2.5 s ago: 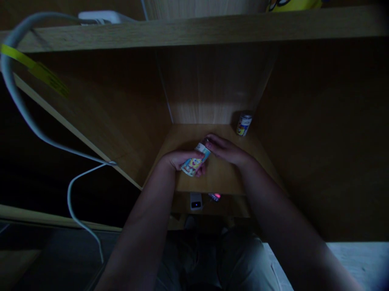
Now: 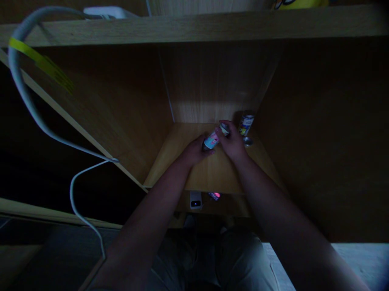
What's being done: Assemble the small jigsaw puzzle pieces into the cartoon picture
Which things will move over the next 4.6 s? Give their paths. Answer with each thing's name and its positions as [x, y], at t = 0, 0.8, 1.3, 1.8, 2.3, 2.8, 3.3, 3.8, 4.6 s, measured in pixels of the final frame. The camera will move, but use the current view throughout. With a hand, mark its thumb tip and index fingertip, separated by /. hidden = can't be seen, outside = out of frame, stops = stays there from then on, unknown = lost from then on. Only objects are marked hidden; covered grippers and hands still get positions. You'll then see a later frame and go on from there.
light blue and pink cartoon puzzle can: [216, 137] [220, 134] [224, 131] [215, 125] [208, 134] [190, 125] [184, 129] stops
left hand: [215, 153]/[210, 143] [215, 152]/[213, 141] [215, 148]/[208, 132] [212, 138]/[208, 129] [212, 144]/[205, 127] [199, 132]/[190, 126] [192, 136]/[181, 132] [193, 136]/[176, 130] [212, 141]/[206, 134]
right hand: [216, 128]/[219, 123] [228, 122]/[228, 117] [240, 121]/[231, 129] [224, 122]/[223, 126] [208, 143]/[212, 128] [216, 133]/[217, 125] [219, 140]/[215, 140] [210, 148]/[210, 147] [213, 132]/[216, 132]

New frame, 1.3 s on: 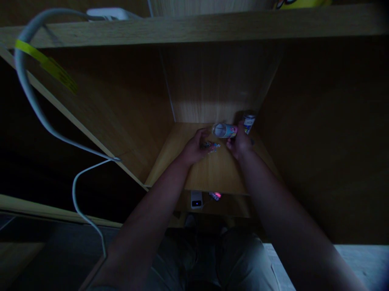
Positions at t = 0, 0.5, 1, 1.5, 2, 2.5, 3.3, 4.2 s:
light blue and pink cartoon puzzle can: [225, 131] [216, 125] [209, 134] [191, 124] [185, 128] stops
left hand: [216, 148]/[209, 132] [212, 138]/[209, 129] [212, 144]/[206, 127] [200, 132]/[191, 126] [193, 136]/[182, 132] [194, 136]/[177, 130] [212, 141]/[207, 134] [209, 140]/[207, 138]
right hand: [241, 121]/[232, 129] [225, 122]/[224, 126] [209, 143]/[213, 128] [217, 133]/[218, 125] [220, 140]/[216, 140] [211, 148]/[211, 147] [214, 132]/[217, 132] [210, 137]/[209, 135]

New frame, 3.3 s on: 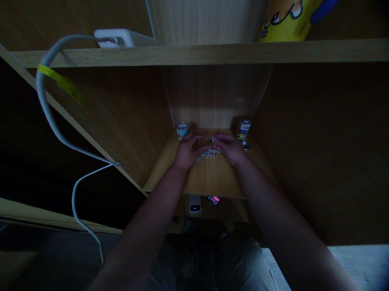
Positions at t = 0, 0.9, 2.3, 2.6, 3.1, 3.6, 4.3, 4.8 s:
light blue and pink cartoon puzzle can: [182, 132] [182, 132] [187, 132] [184, 130] [186, 128] [178, 125] [180, 126] [183, 126]
left hand: [210, 146]/[205, 139] [207, 145]/[205, 143] [192, 140]/[185, 136] [191, 139]/[181, 135] [191, 137]/[179, 132] [184, 132]/[172, 126] [175, 125]/[185, 129] [175, 126]/[189, 130]
right hand: [211, 138]/[215, 137] [207, 142]/[207, 140] [216, 143]/[218, 140] stops

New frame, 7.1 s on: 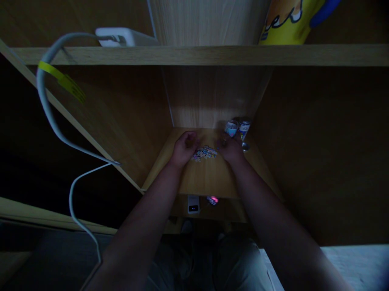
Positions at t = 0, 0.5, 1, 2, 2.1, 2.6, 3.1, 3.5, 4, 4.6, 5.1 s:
left hand: [201, 141]/[197, 136] [200, 142]/[197, 139] [199, 143]/[198, 142] [205, 149]/[199, 150] [204, 149]/[198, 151] [206, 157]/[203, 152] [206, 155]/[202, 153] [203, 146]/[199, 147] [203, 143]/[201, 142] [204, 145]/[201, 140] [206, 148]/[204, 144]
right hand: [217, 140]/[220, 133] [219, 144]/[221, 135] [218, 146]/[221, 141] [206, 154]/[206, 153] [205, 158]/[206, 155] [208, 153]/[207, 154] [209, 150]/[207, 152] [211, 146]/[209, 148] [211, 144]/[210, 144] [207, 143]/[207, 142] [206, 144]/[207, 143]

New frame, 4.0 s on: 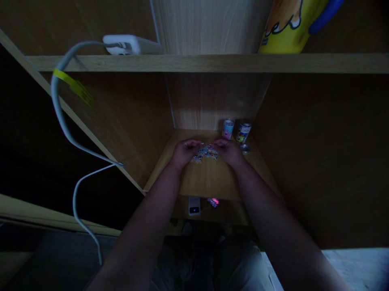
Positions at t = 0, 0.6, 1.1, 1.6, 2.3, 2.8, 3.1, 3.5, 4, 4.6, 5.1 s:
left hand: [204, 145]/[202, 144] [205, 147]/[202, 142] [208, 149]/[205, 146] [207, 146]/[204, 147] [193, 141]/[193, 144] [197, 146]/[197, 148] [196, 148]/[199, 148] [199, 151]/[205, 150] [198, 150]/[200, 149] [197, 149]/[198, 148] [194, 148]/[196, 147]
right hand: [212, 146]/[212, 146] [208, 145]/[208, 143] [208, 146]/[208, 145] [207, 148]/[207, 146] [221, 146]/[219, 146] [227, 149]/[225, 150] [226, 148]/[223, 148] [211, 151]/[208, 149] [212, 151]/[210, 152] [217, 147]/[215, 148] [220, 146]/[218, 146]

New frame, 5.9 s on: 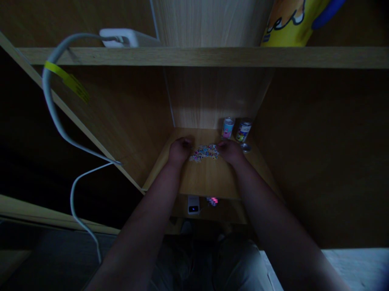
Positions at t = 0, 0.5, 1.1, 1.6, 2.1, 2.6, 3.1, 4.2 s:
left hand: [190, 145]/[192, 143] [205, 155]/[204, 152] [197, 147]/[197, 147] [185, 144]/[183, 147] [185, 145]/[182, 147] [187, 143]/[186, 145] [188, 144]/[188, 145] [191, 144]/[192, 144]
right hand: [217, 147]/[217, 148] [220, 146]/[219, 147] [213, 152]/[212, 152] [218, 148]/[215, 148] [226, 146]/[223, 146] [223, 150]/[220, 150] [217, 151]/[217, 151] [216, 151]/[214, 152]

